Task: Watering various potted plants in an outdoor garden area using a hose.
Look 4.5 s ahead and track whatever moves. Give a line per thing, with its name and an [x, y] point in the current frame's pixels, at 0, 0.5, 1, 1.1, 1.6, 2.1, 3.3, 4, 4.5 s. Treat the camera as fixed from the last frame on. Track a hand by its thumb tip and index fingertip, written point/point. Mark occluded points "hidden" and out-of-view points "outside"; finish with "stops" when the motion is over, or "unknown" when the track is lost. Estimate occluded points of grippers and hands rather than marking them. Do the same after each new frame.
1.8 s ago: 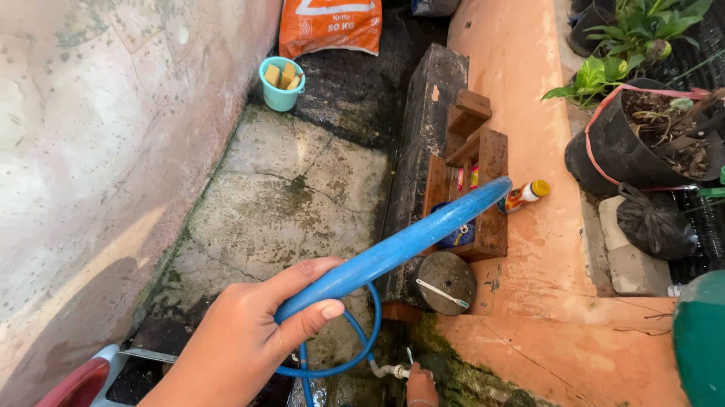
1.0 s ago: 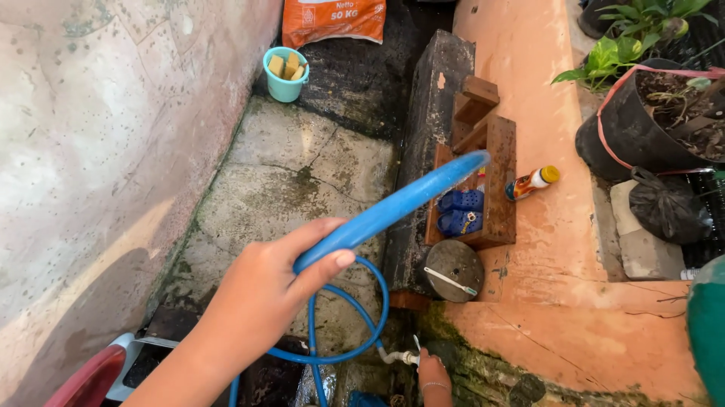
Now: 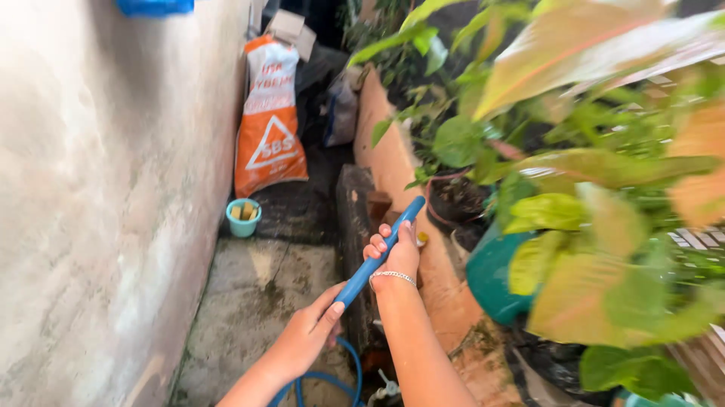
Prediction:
blue garden hose: [358, 280] [394, 267] [358, 292] [332, 324] [450, 271] [509, 254] [555, 338] [663, 379] [604, 348]
left hand: [341, 305]/[349, 287] [329, 182]/[337, 177] [353, 220]/[382, 228] [372, 225]/[389, 239] [369, 218]/[361, 179] [290, 204]/[288, 179] [298, 219]/[299, 194] [350, 223]/[347, 197] [362, 214]/[358, 189]
right hand: [409, 221]/[402, 213] [492, 124]/[480, 125] [433, 87]/[434, 79] [435, 89]/[422, 96] [525, 18]/[512, 23] outside outside outside outside

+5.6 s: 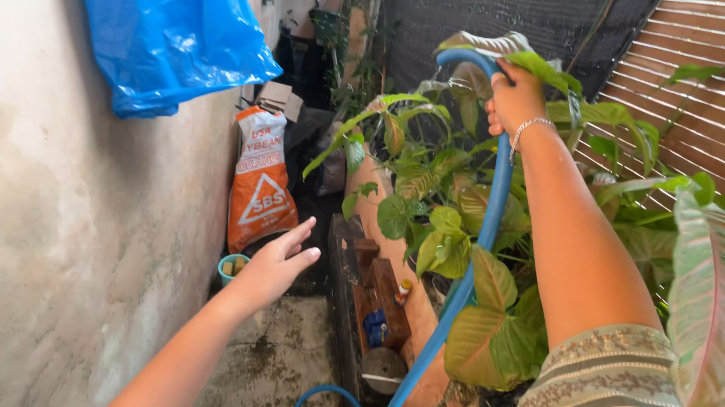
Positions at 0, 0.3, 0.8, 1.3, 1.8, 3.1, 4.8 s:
blue garden hose: [485, 240] [481, 223] [562, 247] [642, 331] outside [691, 268] hidden
left hand: [315, 253]/[310, 217] [312, 249]/[309, 220] [325, 245]/[327, 220] [418, 304]/[435, 255] [432, 344]/[447, 292] [398, 352]/[409, 288] [629, 399]/[641, 332]
right hand: [492, 76]/[491, 56] [502, 79]/[510, 70] [578, 89]/[587, 74] [719, 52]/[711, 20] outside outside outside

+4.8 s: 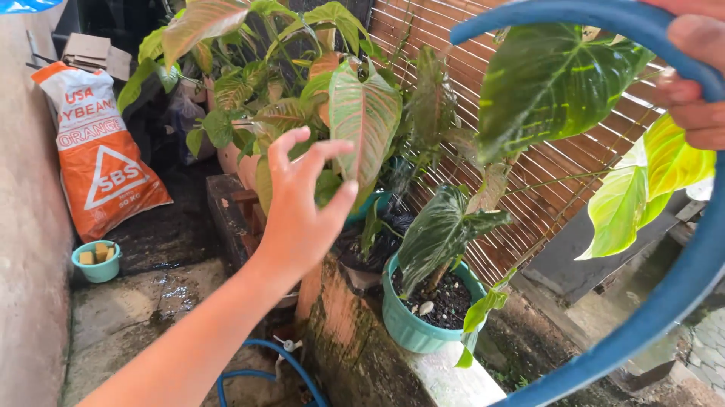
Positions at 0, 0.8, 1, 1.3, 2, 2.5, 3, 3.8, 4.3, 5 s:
blue garden hose: [674, 296] [575, 223] [564, 239] [541, 265] [533, 281] [554, 288] [507, 262] [422, 260] [483, 322] [514, 352]
left hand: [355, 188]/[350, 147] [353, 26]/outside [343, 25]/outside [311, 68]/[310, 20] [274, 128]/[294, 59] [283, 147]/[293, 71] [297, 138]/[293, 65] [330, 231]/[330, 201] [341, 241]/[320, 215] [381, 162]/[377, 154]
right hand: [671, 28]/[654, 74] outside [517, 16]/outside [501, 46]/[485, 22] [538, 54]/[530, 33] [581, 74]/[571, 55] [544, 35]/[539, 14] [446, 98]/[449, 72] [486, 178]/[487, 146] [484, 224]/[477, 187]

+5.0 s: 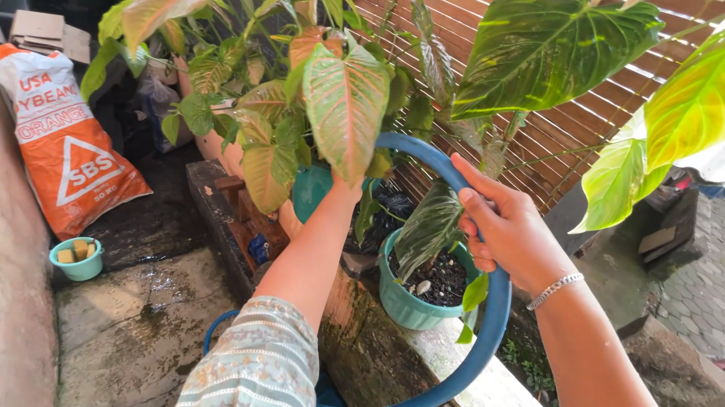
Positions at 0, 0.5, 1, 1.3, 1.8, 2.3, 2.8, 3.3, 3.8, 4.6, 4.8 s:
blue garden hose: [494, 322] [475, 302] [418, 268] [419, 265] [410, 273] [429, 256] [408, 237] [382, 245] [408, 232] [408, 297] [374, 323]
left hand: [356, 139]/[352, 130] [343, 136]/[344, 128] [289, 178]/[271, 170] [221, 142]/[215, 132] [224, 81]/[216, 82] [175, 113]/[164, 107] [172, 151]/[166, 145] [179, 179]/[162, 158] [188, 173]/[155, 140] [305, 261]/[307, 240] [335, 275]/[344, 268]
right hand: [461, 197]/[453, 159] [472, 158]/[473, 127] [425, 92]/[423, 60] [411, 70]/[406, 27] [350, 94]/[335, 45] [398, 64]/[388, 23] outside outside outside [447, 150]/[448, 120] [415, 210]/[427, 180]

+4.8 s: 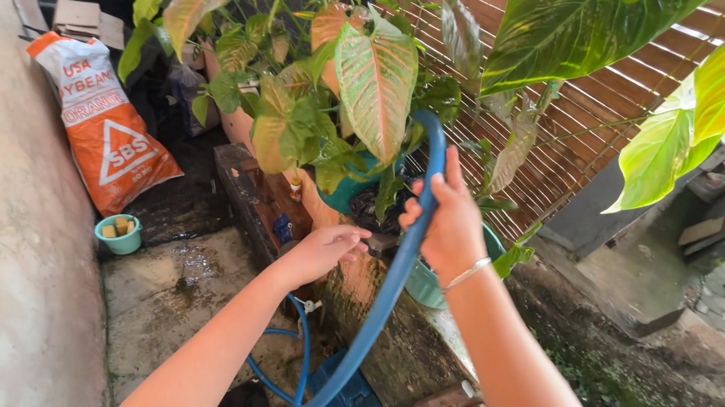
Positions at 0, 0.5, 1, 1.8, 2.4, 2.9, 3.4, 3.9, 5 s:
blue garden hose: [394, 283] [346, 230] [346, 274] [338, 297] [433, 400] [551, 383] outside [518, 332] outside
left hand: [358, 238]/[367, 234] [348, 242]/[346, 206] [348, 286]/[360, 255] [340, 309]/[353, 279] [429, 337]/[437, 335] [477, 358]/[472, 335] [478, 354]/[470, 315] [441, 315]/[444, 282] [429, 324]/[435, 288]
right hand: [438, 174]/[451, 146] [392, 194]/[393, 186] [402, 245]/[412, 239] [398, 268]/[410, 263] [475, 293]/[479, 268] [524, 317]/[512, 314] [554, 329]/[535, 311] [528, 330]/[518, 332] [499, 330]/[484, 304]

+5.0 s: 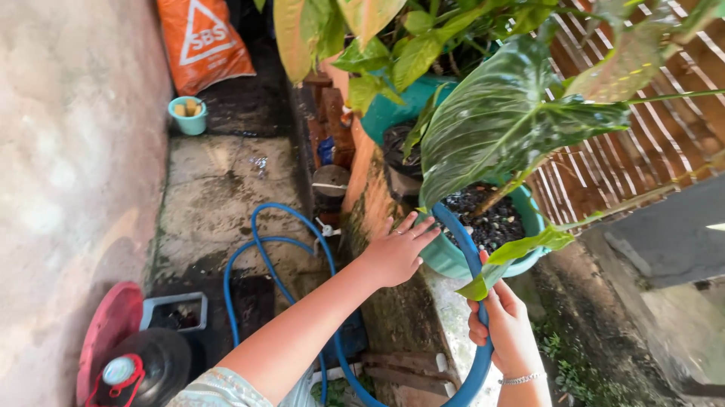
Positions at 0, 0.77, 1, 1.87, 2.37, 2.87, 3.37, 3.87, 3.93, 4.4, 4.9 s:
blue garden hose: [476, 376] [546, 380] [572, 301] [597, 308] outside [651, 312] [620, 304] outside outside outside outside
left hand: [419, 260]/[438, 228] [472, 262]/[460, 222] [444, 230]/[434, 219] [488, 245]/[491, 211] [489, 235]/[486, 204] [470, 250]/[459, 216] [487, 217]/[476, 215] [468, 205]/[461, 196] [468, 204]/[461, 191] [466, 215]/[469, 191] [448, 200]/[443, 187]
right hand: [486, 286]/[483, 259] [532, 304]/[520, 270] [584, 319]/[573, 284] [615, 340]/[605, 304] [614, 310]/[605, 272] [665, 338]/[655, 297] [633, 334]/[626, 291] [611, 319]/[593, 272] [612, 319]/[594, 273] [602, 327]/[584, 281] [677, 311]/[669, 262]

